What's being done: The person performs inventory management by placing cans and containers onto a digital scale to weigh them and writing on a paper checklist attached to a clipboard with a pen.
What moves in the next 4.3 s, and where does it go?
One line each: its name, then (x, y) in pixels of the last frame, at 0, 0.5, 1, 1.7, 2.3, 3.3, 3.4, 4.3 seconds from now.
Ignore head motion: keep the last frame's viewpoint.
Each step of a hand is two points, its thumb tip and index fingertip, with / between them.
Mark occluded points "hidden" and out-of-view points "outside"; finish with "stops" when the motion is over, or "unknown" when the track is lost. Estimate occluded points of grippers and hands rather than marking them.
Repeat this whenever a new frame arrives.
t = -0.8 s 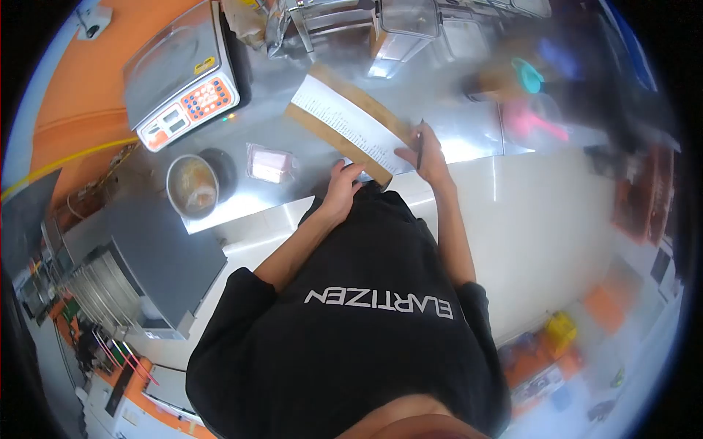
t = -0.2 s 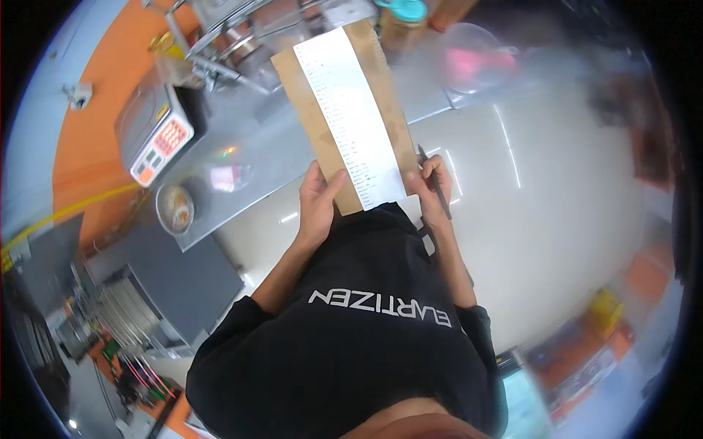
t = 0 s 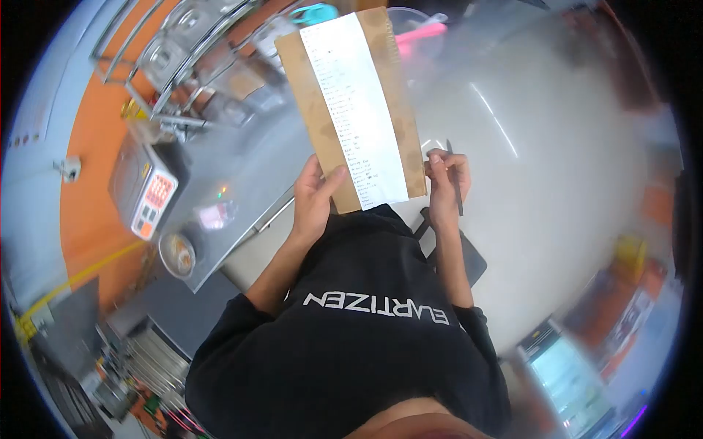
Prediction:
brown cardboard clipboard with paper checklist: (354, 112) (505, 124) (531, 134) (578, 174) (595, 203) (606, 211) (608, 212) (615, 217)
black pen: (455, 180) (515, 198) (534, 199) (564, 224) (578, 247) (595, 237) (597, 236) (626, 244)
left hand: (342, 168)/(340, 152) (474, 149)/(474, 142) (513, 144)/(510, 146) (566, 168)/(563, 172) (587, 198)/(585, 199) (604, 199)/(601, 203) (606, 200)/(602, 203) (615, 211)/(611, 211)
right hand: (433, 158)/(441, 165) (522, 197)/(516, 187) (533, 174)/(529, 171) (570, 203)/(565, 199) (585, 230)/(580, 224) (600, 226)/(596, 223) (602, 226)/(598, 224) (628, 240)/(627, 238)

